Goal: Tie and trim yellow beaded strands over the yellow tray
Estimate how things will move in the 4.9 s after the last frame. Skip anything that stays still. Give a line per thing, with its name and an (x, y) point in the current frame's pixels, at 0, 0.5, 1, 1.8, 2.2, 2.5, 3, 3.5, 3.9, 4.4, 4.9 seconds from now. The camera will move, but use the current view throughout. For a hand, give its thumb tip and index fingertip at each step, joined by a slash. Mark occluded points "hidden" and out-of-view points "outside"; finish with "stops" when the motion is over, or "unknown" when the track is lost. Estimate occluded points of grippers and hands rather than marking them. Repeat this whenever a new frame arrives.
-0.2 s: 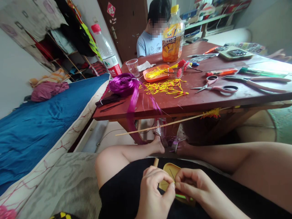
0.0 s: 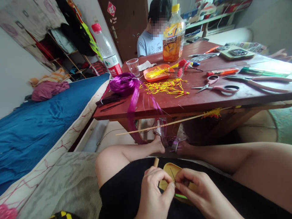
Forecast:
yellow beaded strand: (175, 184) (175, 184) (176, 176) (177, 181) (176, 179) (177, 185) (176, 182) (177, 184) (180, 185) (177, 180) (177, 177)
left hand: (169, 183)/(174, 190) (172, 180)/(174, 180) (178, 179)/(173, 181) (179, 186)/(173, 185) (179, 188)/(173, 184) (178, 192)/(175, 189) (180, 189)/(174, 182) (176, 174)/(172, 173) (180, 178)/(178, 184) (169, 179)/(177, 192) (181, 187)/(181, 192)
right hand: (175, 184)/(181, 192) (178, 182)/(179, 192) (182, 177)/(177, 178) (180, 181)/(177, 183) (181, 182)/(180, 185) (182, 184)/(178, 189) (183, 184)/(177, 191) (181, 184)/(183, 193) (180, 183)/(182, 190) (177, 179)/(178, 188) (178, 179)/(178, 186)

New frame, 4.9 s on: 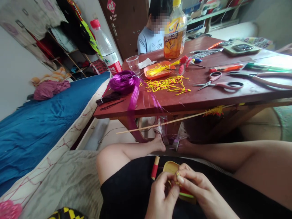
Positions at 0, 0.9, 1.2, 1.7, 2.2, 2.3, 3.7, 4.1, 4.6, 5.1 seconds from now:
yellow beaded strand: (177, 175) (174, 178) (172, 179) hidden hidden hidden (175, 180) (175, 182) (179, 187) (169, 175)
left hand: (180, 185)/(181, 190) (180, 191)/(175, 205) (177, 189)/(178, 196) (173, 169)/(174, 178) (169, 171)/(176, 185) (169, 171)/(175, 185) (171, 170)/(172, 183) (175, 174)/(173, 185) (178, 185)/(177, 196) (168, 176)/(166, 184)
right hand: (178, 177)/(178, 184) (175, 180)/(174, 186) (175, 176)/(175, 188) (181, 179)/(175, 182) (175, 183)/(178, 196) (174, 183)/(177, 197) (179, 178)/(178, 187) (179, 181)/(180, 189) (183, 185)/(183, 195) (182, 190)/(175, 194)

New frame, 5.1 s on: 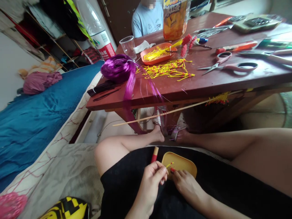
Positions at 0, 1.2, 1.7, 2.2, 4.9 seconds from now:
yellow beaded strand: (168, 166) hidden (169, 169) (175, 175) outside
green-handled needle tool: hidden (197, 180) (182, 179) (183, 179) hidden
left hand: (167, 167)/(165, 174) (177, 179)/(177, 187) (167, 170)/(167, 178) (172, 178)/(176, 185) unknown
right hand: (180, 177)/(173, 181) (183, 173)/(183, 182) (191, 186)/(180, 182) (187, 186)/(179, 182) (180, 202)/(193, 215)

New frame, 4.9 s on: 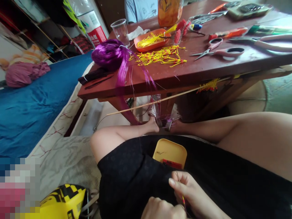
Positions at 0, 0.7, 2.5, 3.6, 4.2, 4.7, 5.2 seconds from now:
yellow beaded strand: (183, 200) hidden hidden hidden (179, 147) (156, 145) (152, 151)
red thread spool: hidden hidden (162, 177) (151, 146) (144, 140) stops
green-handled needle tool: hidden (182, 191) (232, 164) (222, 135) (186, 137) (177, 152) (172, 161)
right hand: (169, 177)/(180, 188) (171, 184)/(183, 195) (231, 148)/(229, 164) (215, 126)/(217, 139) (183, 134)/(183, 141) (174, 158)/(168, 158) (174, 161)/(170, 164)

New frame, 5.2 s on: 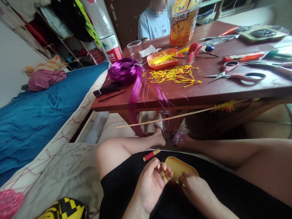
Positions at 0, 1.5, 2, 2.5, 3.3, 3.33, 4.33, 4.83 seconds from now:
yellow beaded strand: (164, 175) (164, 185) (167, 185) (171, 188) (170, 185) (170, 186) (170, 183) (171, 181)
pink-handled scissors: (234, 75) (229, 75) (214, 118) (188, 194) (182, 179) (182, 179) (181, 176) (211, 124)
left hand: (158, 160)/(158, 169) (158, 166)/(160, 173) (161, 169)/(164, 176) (170, 173)/(170, 181) stops
right hand: (185, 185)/(180, 188) (248, 60)/(233, 61) unknown

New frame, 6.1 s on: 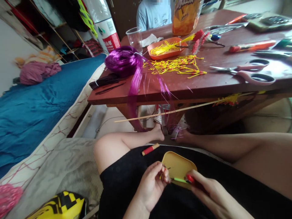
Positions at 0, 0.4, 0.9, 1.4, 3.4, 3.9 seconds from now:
yellow beaded strand: (162, 174) (167, 181) (168, 182) (167, 182) (174, 182) hidden
red lighter: (191, 179) (180, 175) (180, 178) (179, 177) hidden (221, 63)
left hand: (163, 164)/(162, 172) (170, 170)/(169, 180) (172, 170)/(170, 179) (171, 171)/(171, 180) (169, 171)/(170, 182) unknown
right hand: (188, 183)/(185, 185) (176, 162)/(182, 181) (177, 166)/(181, 189) (176, 164)/(180, 189) unknown

